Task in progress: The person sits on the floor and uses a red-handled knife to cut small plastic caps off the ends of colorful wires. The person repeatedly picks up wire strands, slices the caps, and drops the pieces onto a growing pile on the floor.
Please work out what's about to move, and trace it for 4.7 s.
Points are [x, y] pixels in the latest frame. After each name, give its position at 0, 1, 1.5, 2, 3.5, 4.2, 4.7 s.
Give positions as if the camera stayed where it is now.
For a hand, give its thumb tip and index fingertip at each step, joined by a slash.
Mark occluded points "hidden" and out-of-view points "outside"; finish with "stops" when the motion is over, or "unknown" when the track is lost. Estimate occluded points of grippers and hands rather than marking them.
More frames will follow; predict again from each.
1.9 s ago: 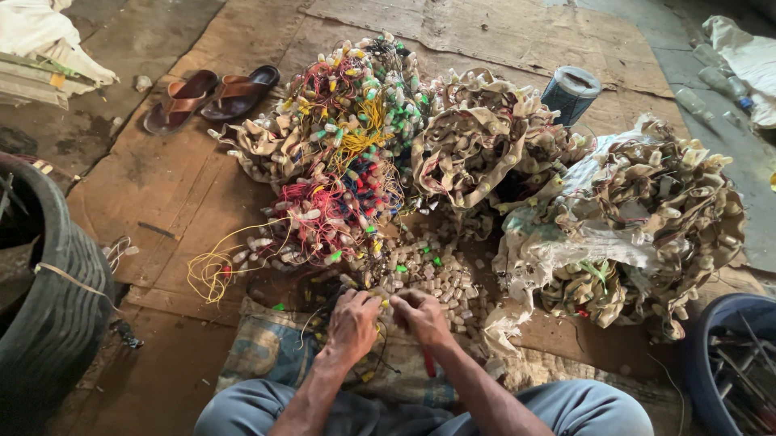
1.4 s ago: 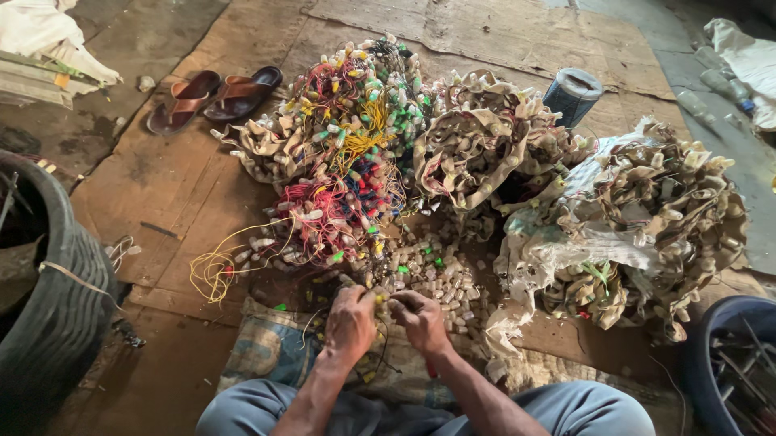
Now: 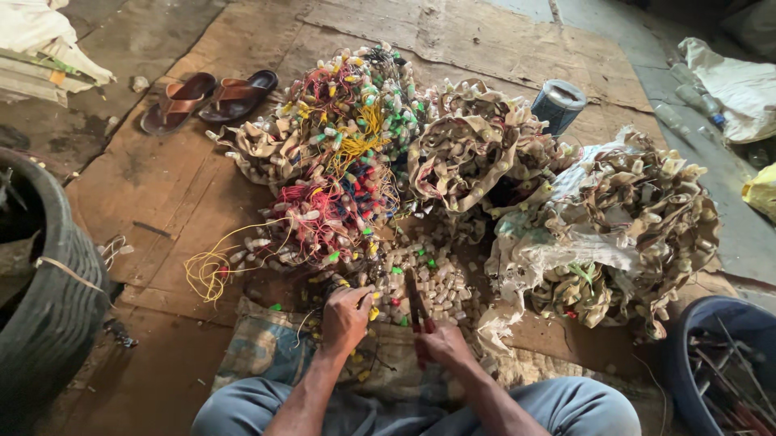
red-handled cutting tool: [420, 312] [399, 331] [394, 326] [423, 308] hidden [437, 327] [437, 327]
dark wire bunch with yellow caps: [367, 325] [369, 322] [369, 320] [353, 316] [372, 316] stops
left hand: [371, 296]/[371, 288] [371, 296]/[367, 292] [370, 294]/[366, 290] [333, 276]/[338, 276] [368, 306]/[372, 299] [372, 307]/[371, 300] [363, 306]/[367, 301]
right hand: [416, 336]/[415, 337] [397, 357]/[399, 353] [388, 340]/[396, 356] [417, 324]/[427, 329] [385, 300]/[383, 296] [409, 299]/[403, 279] [383, 304]/[380, 292]

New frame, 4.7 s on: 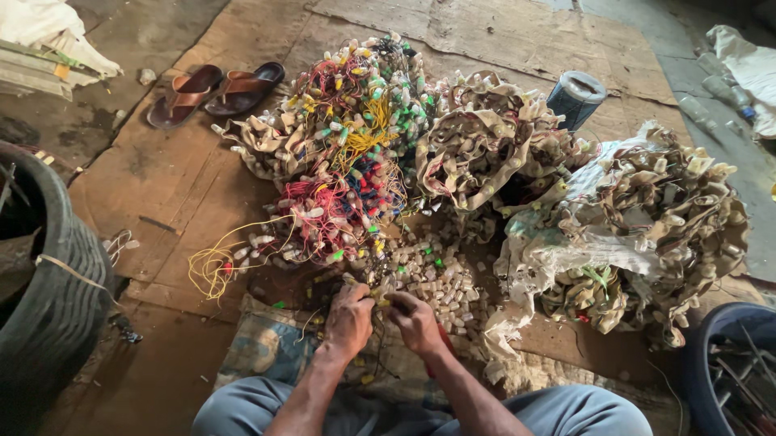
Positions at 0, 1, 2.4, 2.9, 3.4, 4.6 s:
red-handled cutting tool: [443, 337] [443, 337] [420, 333] [413, 339] [405, 330] [447, 331]
left hand: [367, 309]/[372, 304] [366, 316]/[377, 288] [372, 301]/[367, 297] [372, 301]/[368, 299] [374, 303]/[371, 300] [366, 305]/[363, 302]
right hand: [388, 307]/[385, 294] [383, 303]/[383, 305] [421, 351]/[425, 350] [405, 355]/[420, 357] [408, 348]/[416, 346] [378, 320]/[379, 313]

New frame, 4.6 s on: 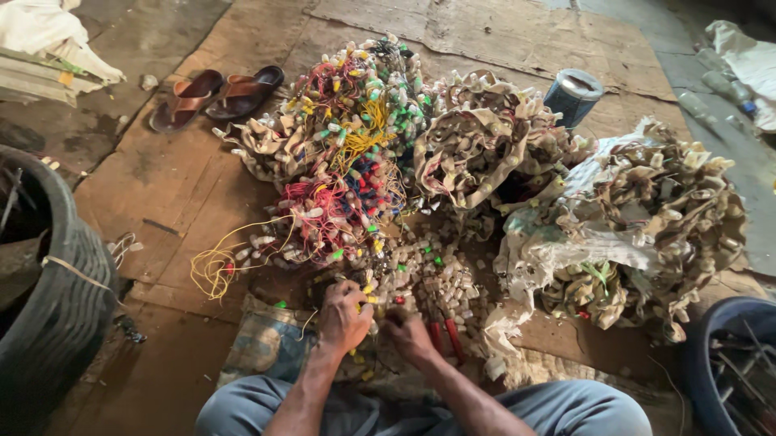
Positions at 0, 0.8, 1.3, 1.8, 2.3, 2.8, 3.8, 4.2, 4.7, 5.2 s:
red-handled cutting tool: [441, 327] [441, 327] [441, 327] [441, 327] [441, 327] [436, 340] [394, 323] [393, 320] [411, 333] [426, 307]
left hand: [367, 304]/[364, 301] [370, 314]/[380, 296] [374, 314]/[373, 303] [376, 310]/[374, 300] [367, 312]/[371, 280] [374, 296]/[369, 291] [360, 290]/[356, 284] [364, 292]/[359, 284] [346, 283]/[344, 278] [354, 292]/[352, 288]
right hand: [379, 319]/[380, 312] [391, 297]/[385, 310] [395, 303]/[392, 298] [393, 301]/[391, 294] [399, 300]/[392, 296] [422, 306]/[430, 301] [395, 343]/[406, 341] [391, 338]/[399, 330] [404, 310]/[400, 328] [421, 307]/[426, 299]

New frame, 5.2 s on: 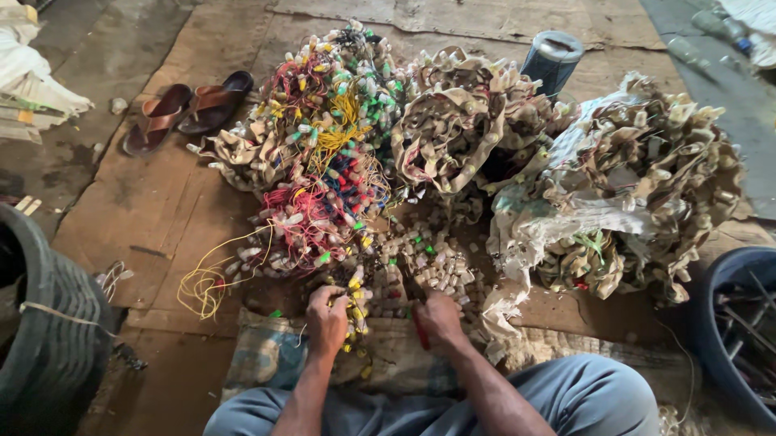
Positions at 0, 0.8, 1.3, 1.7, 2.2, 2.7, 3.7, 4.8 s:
red-handled cutting tool: [417, 303] [418, 344] stops
dark wire bunch with yellow caps: [354, 315] [344, 290] [354, 300] stops
left hand: [343, 296]/[341, 292] [341, 306]/[332, 278] [375, 331]/[364, 318] [368, 318]/[369, 305] [360, 317]/[361, 302] [357, 316]/[361, 301] [367, 313]/[360, 298] [366, 315]/[362, 304]
right hand: [416, 302]/[421, 294] [353, 267]/[349, 262] [380, 300]/[380, 299] [385, 290]/[383, 303] [381, 307]/[375, 291] [394, 299]/[377, 289] [383, 298]/[378, 292] [390, 295]/[391, 286]

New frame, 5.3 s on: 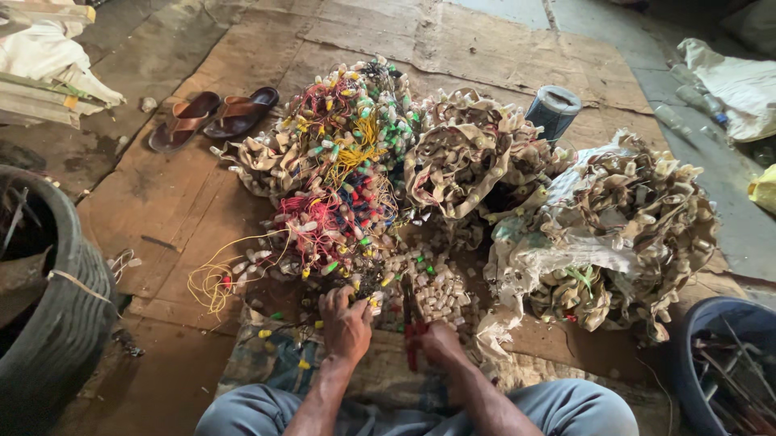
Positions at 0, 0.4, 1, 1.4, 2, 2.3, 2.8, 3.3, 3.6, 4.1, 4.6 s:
red-handled cutting tool: [412, 320] [412, 317] [404, 336] [403, 334] [423, 306] [421, 326] stops
left hand: [371, 310]/[365, 303] [367, 305]/[360, 302] [363, 307]/[360, 300] [364, 305]/[361, 300] [363, 307]/[356, 301] [361, 312]/[360, 292] [355, 312]/[360, 299] [361, 313]/[364, 299] [362, 317]/[364, 300] [364, 315]/[365, 301] [369, 309]/[363, 298]
right hand: [411, 343]/[412, 337] [410, 340]/[419, 351] [399, 355]/[412, 352] [399, 353]/[409, 341] [413, 333]/[418, 344] [393, 307]/[401, 291] [371, 294]/[373, 301] [375, 296]/[377, 308] [386, 308]/[379, 296] [380, 300]/[377, 302] [384, 296]/[379, 297]

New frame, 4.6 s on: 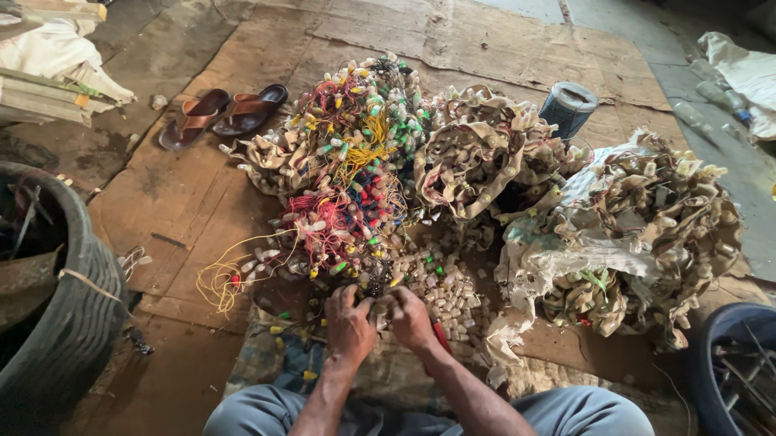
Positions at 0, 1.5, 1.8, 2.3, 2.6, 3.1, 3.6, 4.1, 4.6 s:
red-handled cutting tool: [439, 335] [410, 345] [411, 343] [399, 334] [424, 311] [427, 324] [423, 346] stops
left hand: [376, 309]/[370, 298] [369, 304]/[366, 298] [372, 309]/[368, 300] [372, 305]/[367, 301] [362, 302]/[359, 299] [366, 309]/[360, 301] [371, 310]/[363, 288] [361, 312]/[361, 298] [376, 313]/[369, 302]
right hand: [391, 297]/[386, 297] [421, 367]/[420, 357] [412, 360]/[417, 355] [399, 352]/[409, 366] [428, 327]/[421, 328] [421, 326]/[426, 333] [380, 298]/[379, 292] [383, 303]/[381, 302] [388, 299]/[384, 294]

